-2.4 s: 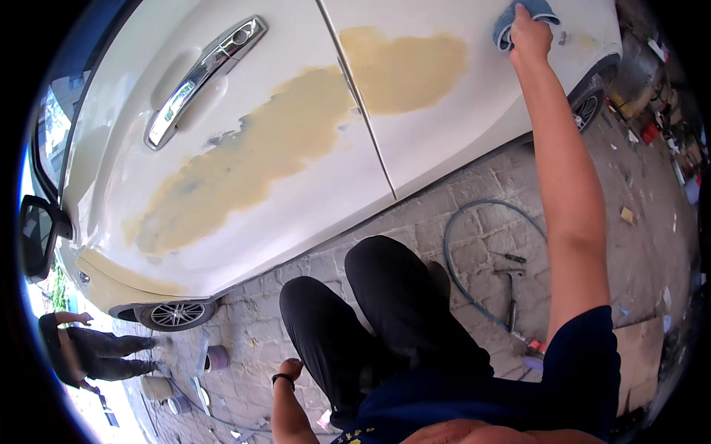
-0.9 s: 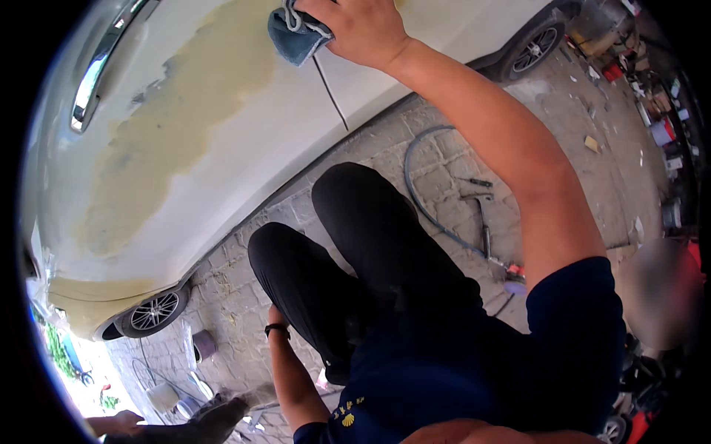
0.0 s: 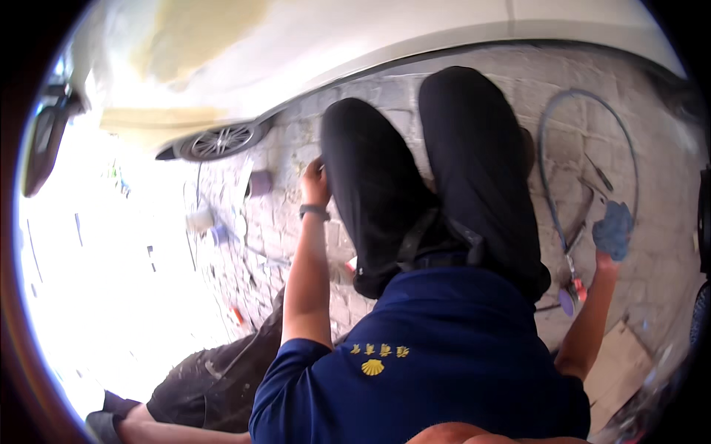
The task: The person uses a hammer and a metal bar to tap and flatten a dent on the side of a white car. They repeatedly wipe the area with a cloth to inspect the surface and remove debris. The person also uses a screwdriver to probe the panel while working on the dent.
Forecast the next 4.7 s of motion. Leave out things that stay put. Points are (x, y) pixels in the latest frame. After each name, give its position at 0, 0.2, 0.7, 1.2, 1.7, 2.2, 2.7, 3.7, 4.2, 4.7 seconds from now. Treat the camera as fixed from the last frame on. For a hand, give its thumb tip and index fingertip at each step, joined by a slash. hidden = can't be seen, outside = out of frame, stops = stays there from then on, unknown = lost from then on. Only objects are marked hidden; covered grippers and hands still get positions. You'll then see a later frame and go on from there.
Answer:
blue-grey cloth: (612, 230) (585, 179) (250, 246) (287, 252) (351, 294) (341, 277) (287, 246) (411, 208) (654, 350) (624, 372)
left hand: (315, 176)/(313, 169) (308, 167)/(294, 138) (253, 163)/(280, 145) (250, 250)/(265, 237) (329, 285)/(341, 291) (331, 286)/(335, 273) (292, 268)/(285, 250) (374, 215)/(379, 181) (445, 278)/(500, 153) (615, 292)/(631, 266)
right hand: (618, 216)/(613, 206) (609, 149)/(595, 124) (351, 205)/(309, 190) (477, 28)/(437, 36) (442, 17)/(426, 33) (354, 69)/(356, 85) (365, 87)/(368, 102) (453, 118)/(434, 118) (615, 269)/(619, 193) (590, 277)/(634, 284)

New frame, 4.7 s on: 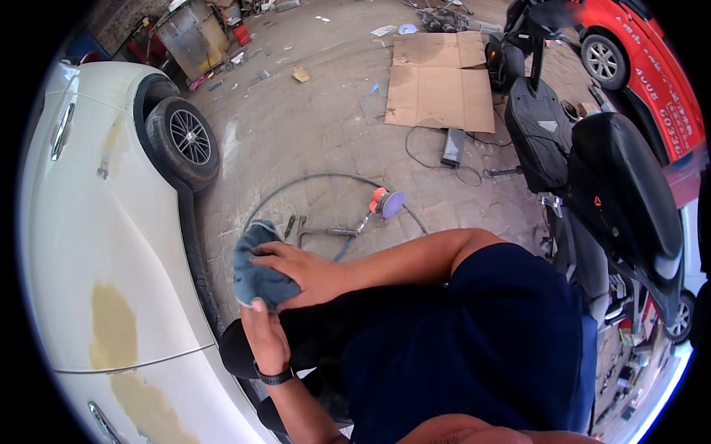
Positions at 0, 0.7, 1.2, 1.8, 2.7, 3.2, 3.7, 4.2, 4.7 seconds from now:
blue-grey cloth: (260, 270) (543, 106) (532, 114) stops
flat metal putty scraper: (406, 388) (406, 388) (406, 388) (406, 388) hidden hidden (220, 408) (240, 402) (266, 389)
flat metal putty scraper: hidden hidden hidden hidden hidden hidden (206, 403) (203, 358) (229, 377)
left hand: (251, 305)/(249, 278) (193, 355)/(192, 342) outside/(241, 440) (473, 390)/(476, 387) (415, 384)/(422, 390) (343, 406)/(342, 408) (222, 410)/(217, 401) (235, 415)/(232, 416) (246, 394)/(243, 390)
right hand: (280, 296)/(258, 261) (494, 108)/(498, 114) (357, 275)/(345, 266) (310, 245)/(307, 241) (321, 243)/(318, 230) (236, 282)/(233, 273) (215, 403)/(220, 396) (204, 360)/(211, 358) (231, 381)/(232, 374)

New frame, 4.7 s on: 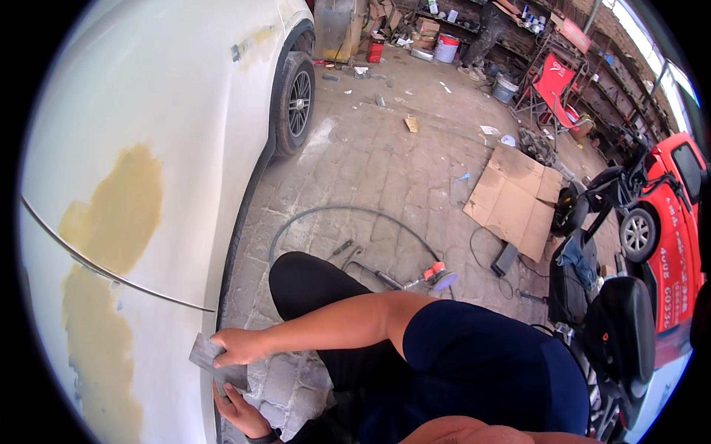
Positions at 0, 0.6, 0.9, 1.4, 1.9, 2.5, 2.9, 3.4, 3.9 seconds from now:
flat metal putty scraper: (230, 385) (218, 392) (209, 380) (223, 381) (223, 389) (219, 374) (225, 382) stops
flat metal putty scraper: (216, 360) (225, 371) (211, 344) (215, 364) (220, 369) (208, 341) (215, 362) stops
left hand: (224, 386)/(216, 378) (215, 382)/(211, 366) (204, 387)/(200, 377) (219, 385)/(216, 374) (220, 384)/(212, 364) (225, 383)/(204, 381) (215, 383)/(209, 373) (222, 381)/(214, 367) (223, 382)/(214, 367)
right hand: (218, 367)/(220, 358) (220, 374)/(211, 375) (210, 347)/(210, 338) (219, 369)/(218, 360) (214, 369)/(206, 370) (208, 343)/(211, 332) (219, 365)/(219, 355) (221, 376)/(218, 367) (223, 378)/(216, 367)

